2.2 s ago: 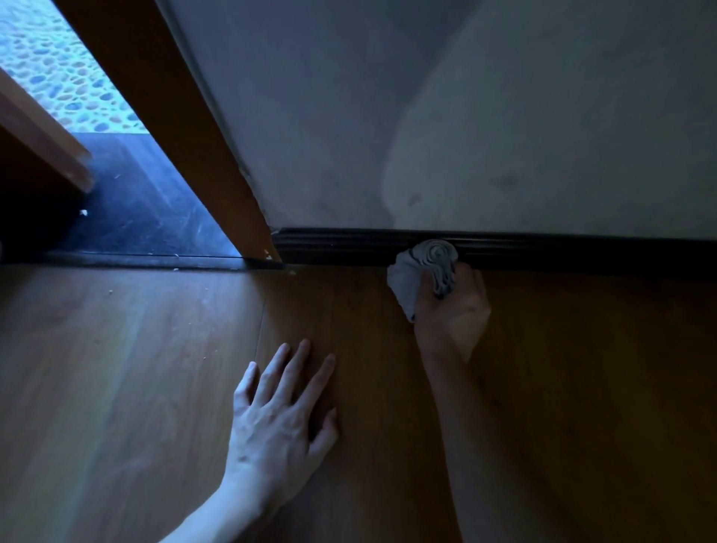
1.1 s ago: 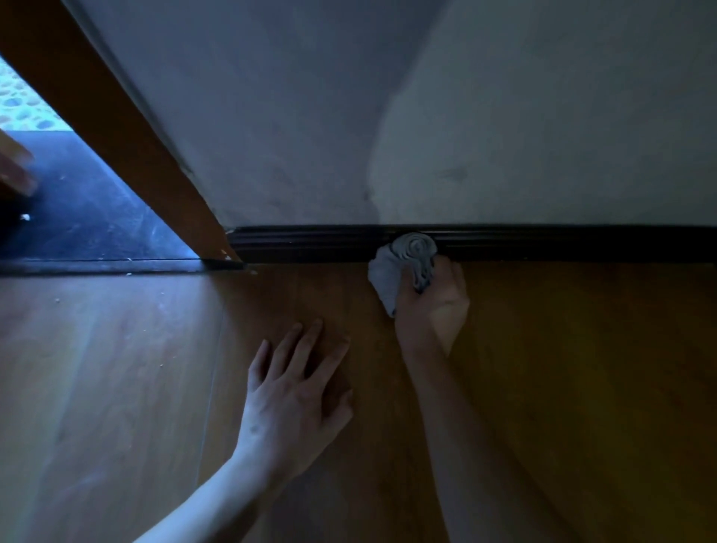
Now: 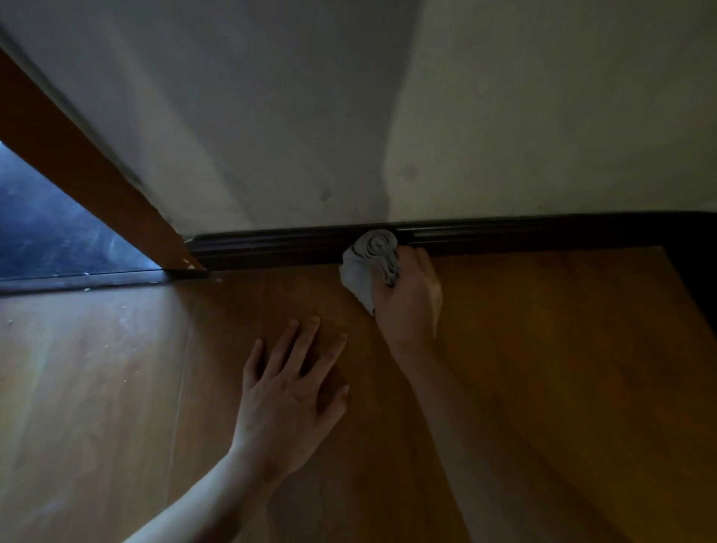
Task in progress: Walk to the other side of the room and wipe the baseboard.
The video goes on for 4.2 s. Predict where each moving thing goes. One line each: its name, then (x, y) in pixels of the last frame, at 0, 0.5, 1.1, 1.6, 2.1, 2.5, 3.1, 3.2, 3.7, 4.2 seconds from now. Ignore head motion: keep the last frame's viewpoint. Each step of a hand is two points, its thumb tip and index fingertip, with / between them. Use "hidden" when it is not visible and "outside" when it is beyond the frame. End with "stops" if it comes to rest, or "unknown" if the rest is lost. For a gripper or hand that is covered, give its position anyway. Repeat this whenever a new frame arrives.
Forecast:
gray cleaning cloth: (370, 263) (432, 261) (460, 260) (457, 259) (480, 259) (475, 258) (410, 260) (391, 261) (471, 256) (527, 253)
left hand: (346, 392)/(340, 343) (347, 391)/(341, 340) (364, 385)/(362, 329) (366, 385)/(363, 330) (382, 375)/(374, 319) (381, 375)/(374, 320) (379, 377)/(372, 328) (378, 376)/(369, 330) (381, 375)/(372, 321) (383, 373)/(374, 318)
right hand: (381, 266)/(389, 264) (444, 265)/(451, 261) (472, 261)/(477, 266) (472, 260)/(476, 267) (493, 261)/(501, 264) (486, 260)/(494, 260) (417, 260)/(430, 255) (399, 261)/(412, 253) (486, 258)/(490, 257) (544, 257)/(545, 258)

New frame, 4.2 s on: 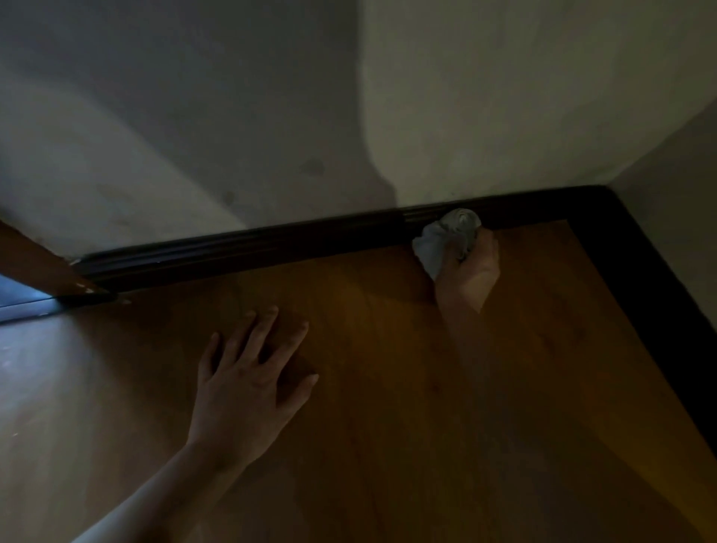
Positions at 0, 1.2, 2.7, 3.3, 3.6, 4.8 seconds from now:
gray cleaning cloth: (446, 238) (479, 233) (494, 231) (519, 228) (504, 230) (537, 223)
left hand: (313, 377)/(303, 321) (380, 358)/(375, 311) (373, 358)/(371, 311) (375, 357)/(374, 312) (375, 357)/(375, 311) (445, 350)/(449, 294)
right hand: (461, 241)/(463, 241) (492, 236)/(498, 231) (507, 234)/(512, 229) (532, 229)/(539, 223) (513, 228)/(522, 222) (552, 227)/(560, 221)

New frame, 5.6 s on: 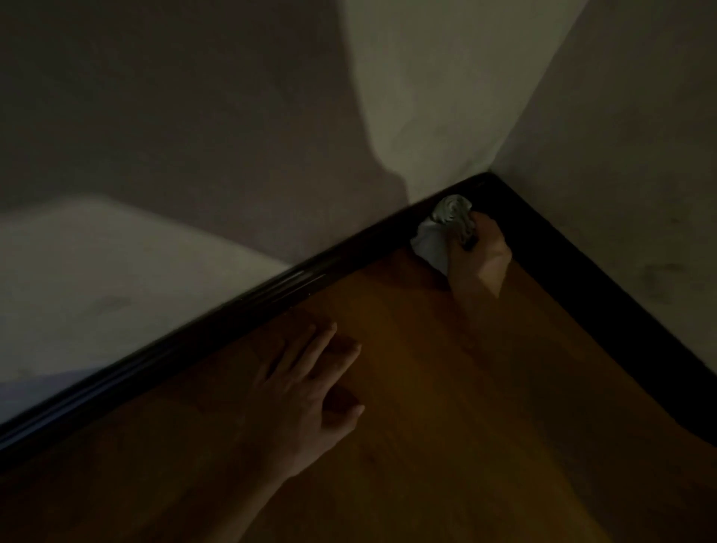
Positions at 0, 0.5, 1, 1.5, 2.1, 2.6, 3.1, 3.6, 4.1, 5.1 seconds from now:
gray cleaning cloth: (443, 228) (452, 224) (416, 242) (472, 214) (469, 215) (451, 247) (688, 335) (524, 265) (490, 222) (524, 255)
left hand: (368, 410)/(359, 341) (368, 411)/(359, 345) (360, 412)/(357, 345) (363, 414)/(359, 345) (362, 413)/(358, 344) (386, 403)/(406, 353) (414, 357)/(441, 327) (410, 352)/(433, 315) (412, 351)/(437, 313) (403, 353)/(430, 318)
right hand: (456, 228)/(462, 219) (464, 223)/(469, 216) (430, 248)/(433, 243) (493, 216)/(493, 224) (488, 215)/(483, 221) (459, 240)/(466, 249) (693, 326)/outside (532, 275)/(544, 271) (494, 227)/(506, 236) (531, 266)/(541, 276)

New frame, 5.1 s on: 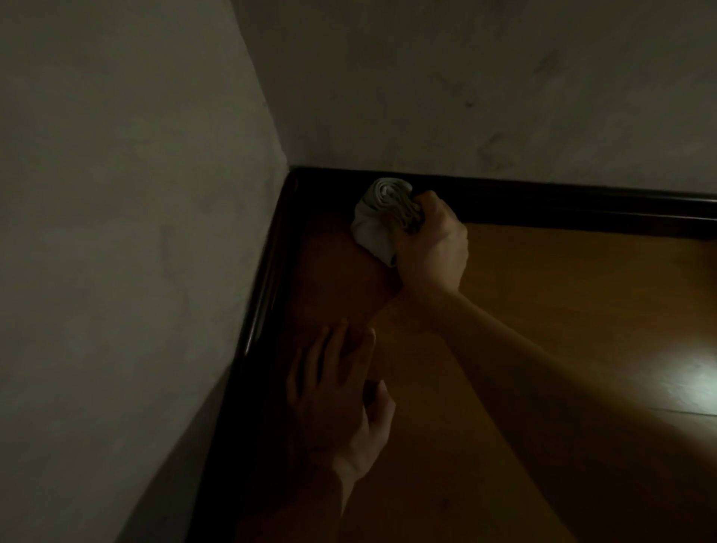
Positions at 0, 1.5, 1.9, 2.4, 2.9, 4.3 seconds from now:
gray cleaning cloth: (384, 216) (473, 224) (469, 224) (441, 221) (500, 225) (522, 226)
left hand: (376, 387)/(367, 336) (378, 388)/(366, 333) (378, 387)/(366, 333) (380, 387)/(367, 333) (398, 385)/(374, 336) (442, 347)/(423, 304)
right hand: (398, 220)/(412, 221) (488, 228)/(504, 234) (486, 227)/(505, 234) (453, 223)/(473, 225) (518, 226)/(533, 224) (537, 227)/(554, 231)

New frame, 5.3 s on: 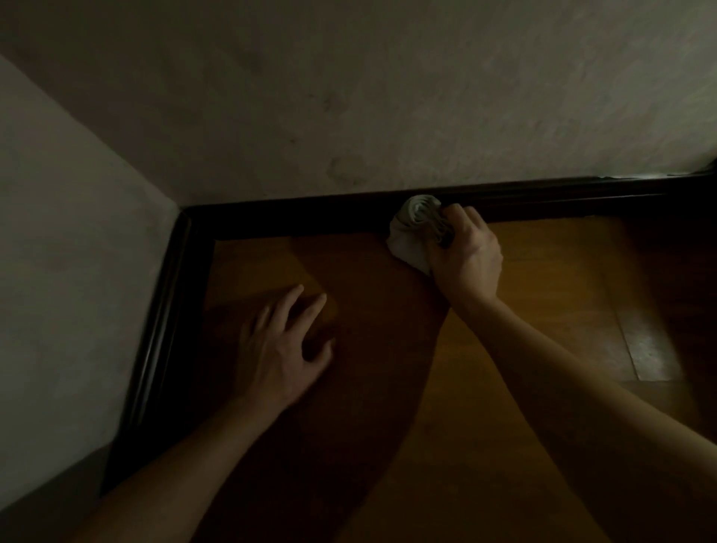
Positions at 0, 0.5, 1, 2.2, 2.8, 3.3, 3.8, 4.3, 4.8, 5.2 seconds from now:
gray cleaning cloth: (417, 230) (425, 228) (453, 227) (448, 229) (408, 234) (470, 229) (487, 228) (441, 230) (536, 223) (537, 223)
left hand: (333, 342)/(320, 297) (325, 332)/(314, 285) (327, 330)/(315, 284) (337, 323)/(325, 275) (336, 321)/(324, 280) (361, 309)/(349, 265) (363, 309)/(350, 262) (399, 310)/(386, 266) (419, 312)/(411, 262) (422, 314)/(412, 264)
right hand: (426, 231)/(443, 223) (433, 236)/(449, 225) (460, 234)/(479, 230) (457, 233)/(472, 226) (415, 234)/(432, 227) (479, 233)/(496, 228) (497, 233)/(515, 227) (454, 239)/(468, 226) (549, 226)/(561, 220) (549, 226)/(562, 216)

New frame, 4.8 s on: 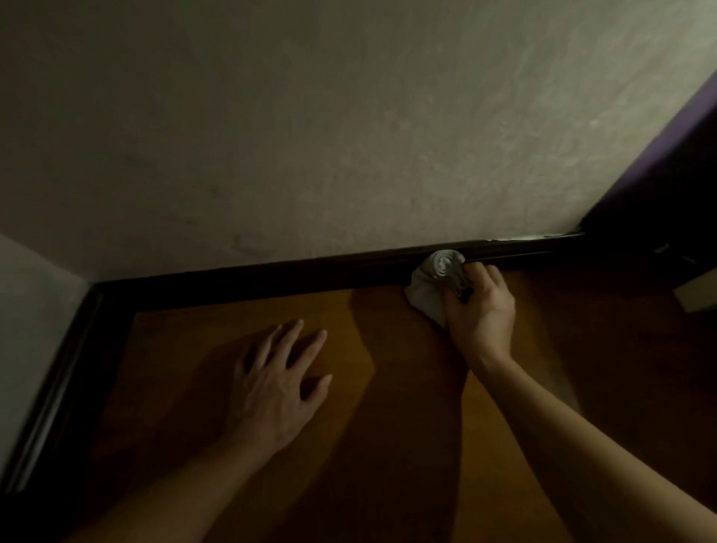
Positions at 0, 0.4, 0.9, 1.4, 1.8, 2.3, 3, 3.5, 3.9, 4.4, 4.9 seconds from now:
gray cleaning cloth: (437, 283) (439, 283) (415, 284) (481, 277) (378, 286) (416, 283) (479, 277) (511, 273) (466, 277) (430, 281) (406, 286)
left hand: (330, 378)/(323, 326) (331, 379)/(324, 328) (330, 378)/(324, 329) (333, 379)/(327, 327) (330, 376)/(321, 339) (330, 376)/(323, 327) (380, 371)/(368, 334) (386, 367)/(373, 325) (380, 368)/(372, 325) (379, 370)/(367, 335) (379, 371)/(367, 335)
right hand: (447, 286)/(458, 280) (449, 286)/(459, 277) (425, 288)/(434, 278) (493, 280)/(502, 274) (385, 293)/(396, 279) (426, 285)/(434, 276) (490, 279)/(497, 271) (523, 276)/(532, 271) (476, 280)/(482, 270) (442, 286)/(450, 277) (419, 291)/(426, 278)

